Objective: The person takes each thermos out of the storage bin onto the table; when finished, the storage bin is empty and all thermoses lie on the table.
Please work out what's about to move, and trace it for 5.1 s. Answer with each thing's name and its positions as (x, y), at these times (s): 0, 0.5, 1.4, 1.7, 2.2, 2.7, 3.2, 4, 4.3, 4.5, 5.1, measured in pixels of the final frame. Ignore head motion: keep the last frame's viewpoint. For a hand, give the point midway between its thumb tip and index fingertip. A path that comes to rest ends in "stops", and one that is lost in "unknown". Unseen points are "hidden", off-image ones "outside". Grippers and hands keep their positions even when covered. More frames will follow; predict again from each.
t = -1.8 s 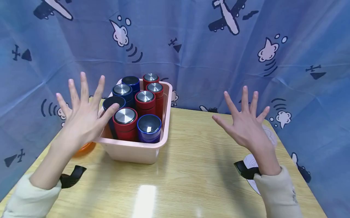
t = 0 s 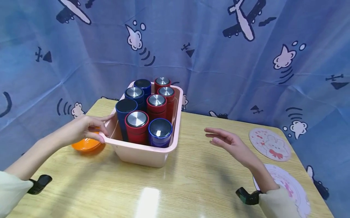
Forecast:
glossy blue thermos: (160, 135) (160, 135) (160, 135) (160, 135) (160, 135) (161, 134) (166, 123) (184, 102) (197, 104) (209, 104) (218, 117)
right hand: (215, 134) (191, 134) (177, 128) (172, 128) (166, 130) (167, 130) (174, 110) (198, 71) (210, 74) (222, 81) (232, 101)

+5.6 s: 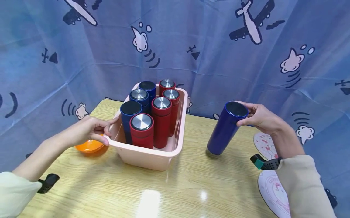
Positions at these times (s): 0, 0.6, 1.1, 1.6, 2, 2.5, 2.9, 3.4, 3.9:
glossy blue thermos: (225, 128) (223, 130) (217, 127) (211, 123) (209, 120) (205, 116) (202, 114) (199, 112) (197, 111)
right hand: (240, 115) (238, 117) (231, 113) (224, 109) (221, 106) (216, 102) (214, 100) (210, 98) (209, 98)

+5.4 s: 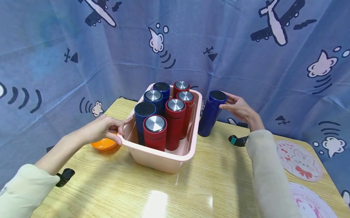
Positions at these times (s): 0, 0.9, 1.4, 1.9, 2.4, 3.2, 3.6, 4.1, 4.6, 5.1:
right hand: (225, 99) (240, 105) (239, 112) (226, 124) (205, 134) (173, 126) (165, 125) (164, 128) (168, 130) (166, 133)

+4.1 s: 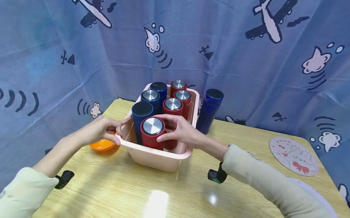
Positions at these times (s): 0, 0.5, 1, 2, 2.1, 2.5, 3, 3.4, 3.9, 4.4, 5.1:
red thermos with silver lid: (153, 135) (158, 136) (159, 136) (171, 125) (174, 123) (184, 114) (215, 107) (234, 116) (240, 128) (238, 130) (236, 129)
right hand: (161, 128) (166, 129) (163, 133) (177, 114) (180, 110) (196, 94) (230, 84) (252, 94) (255, 112) (251, 116) (247, 117)

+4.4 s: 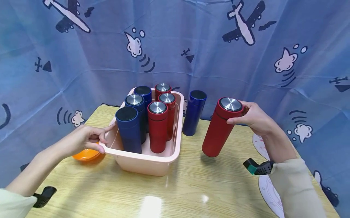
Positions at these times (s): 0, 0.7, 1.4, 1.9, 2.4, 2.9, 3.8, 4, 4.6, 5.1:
red thermos with silver lid: (220, 128) (219, 127) (219, 129) (218, 126) (217, 122) (213, 119) (214, 117) stops
right hand: (231, 114) (228, 115) (229, 117) (230, 114) (228, 110) (224, 107) (226, 104) (227, 106) (227, 106) (236, 108)

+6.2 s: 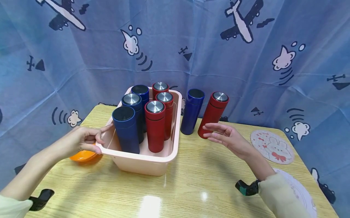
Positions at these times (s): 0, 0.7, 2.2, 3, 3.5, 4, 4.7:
right hand: (215, 130) (192, 134) (170, 109) (168, 109) (166, 112) (161, 113) (160, 115)

